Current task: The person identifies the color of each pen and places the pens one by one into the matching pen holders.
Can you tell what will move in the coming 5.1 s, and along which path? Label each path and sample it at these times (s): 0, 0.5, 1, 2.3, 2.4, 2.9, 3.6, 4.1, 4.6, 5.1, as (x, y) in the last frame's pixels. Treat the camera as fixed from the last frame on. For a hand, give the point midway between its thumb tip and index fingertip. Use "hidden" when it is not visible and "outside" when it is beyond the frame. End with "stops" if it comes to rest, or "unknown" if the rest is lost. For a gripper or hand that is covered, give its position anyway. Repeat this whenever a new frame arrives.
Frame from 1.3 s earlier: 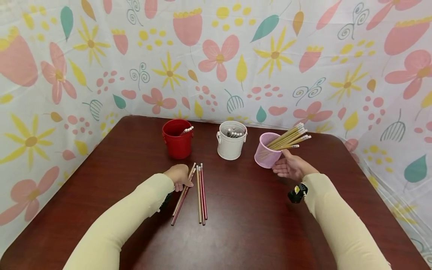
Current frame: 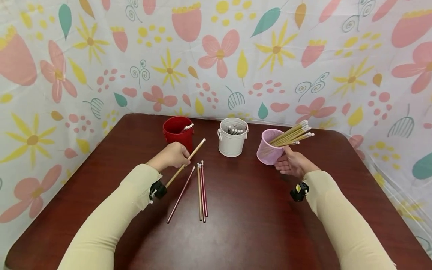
gold pencil: (185, 164) (188, 157) (191, 149) (248, 113) (250, 114) (259, 125) (264, 133) (269, 137) (272, 136) hidden
left hand: (196, 163) (198, 156) (200, 150) (259, 116) (261, 117) (270, 121) (274, 130) (280, 135) (280, 137) (282, 143)

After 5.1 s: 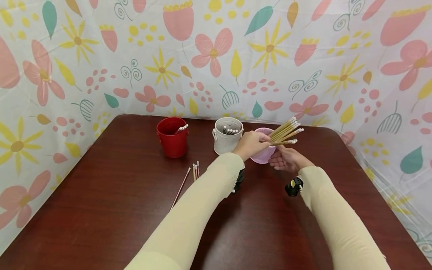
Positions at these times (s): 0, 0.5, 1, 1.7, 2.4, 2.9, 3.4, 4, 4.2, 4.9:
red pencil: (180, 191) (180, 191) (180, 191) (180, 191) (173, 199) (172, 199) (181, 168) (156, 123) (148, 112) (152, 112)
left hand: (277, 142) (251, 151) (222, 147) (202, 146) (189, 183) (189, 184) (192, 155) (165, 114) (159, 105) (161, 110)

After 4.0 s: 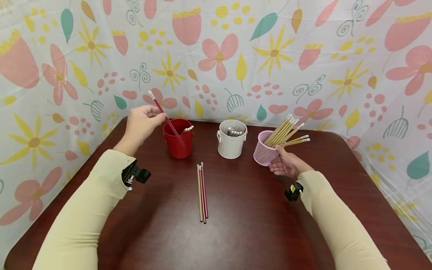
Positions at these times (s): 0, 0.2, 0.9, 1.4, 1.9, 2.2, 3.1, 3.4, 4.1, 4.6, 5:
red pencil: (167, 119) (160, 109) (162, 111) (167, 120) (177, 128) (178, 131) (179, 133) hidden hidden hidden hidden
gold pencil: (200, 194) (200, 194) (200, 194) (200, 194) (200, 194) (200, 194) (200, 194) (200, 194) (205, 194) (197, 192) (194, 185)
left hand: (172, 115) (166, 106) (168, 111) (174, 122) (182, 131) (184, 134) (184, 133) (188, 135) (206, 181) (207, 182) (206, 177)

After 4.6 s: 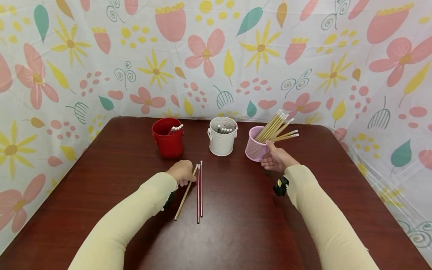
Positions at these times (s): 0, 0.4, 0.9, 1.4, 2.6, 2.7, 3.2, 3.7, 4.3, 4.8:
gold pencil: (186, 192) (184, 185) (185, 162) (186, 148) (204, 110) (206, 110) (221, 108) (240, 114) (260, 128) (265, 129)
left hand: (199, 181) (198, 176) (196, 156) (194, 143) (212, 107) (213, 106) (228, 106) (246, 111) (269, 126) (274, 129)

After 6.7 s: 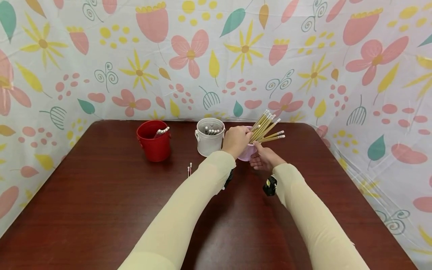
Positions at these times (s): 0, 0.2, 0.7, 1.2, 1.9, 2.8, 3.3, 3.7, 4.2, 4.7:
gold pencil: (251, 133) (254, 140) (250, 142) hidden hidden hidden hidden hidden hidden hidden
red pencil: (188, 172) (188, 172) (188, 172) (188, 172) (188, 196) (187, 199) (185, 199) (184, 197) (181, 181) (159, 171)
red pencil: (191, 169) (191, 169) (191, 169) (191, 169) (191, 169) (190, 195) stops
left hand: (259, 133) (263, 137) (256, 141) (227, 158) (196, 186) (197, 190) (197, 193) (196, 191) (192, 175) (168, 168)

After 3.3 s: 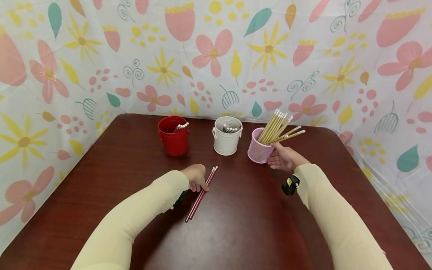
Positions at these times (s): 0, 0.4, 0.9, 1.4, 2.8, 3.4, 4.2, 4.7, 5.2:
red pencil: (200, 194) (199, 192) (197, 177) (177, 165) (158, 94) (164, 103) (166, 118) (170, 119) (170, 124)
left hand: (212, 190) (211, 188) (207, 172) (186, 163) (167, 97) (171, 103) (172, 122) (177, 122) (177, 127)

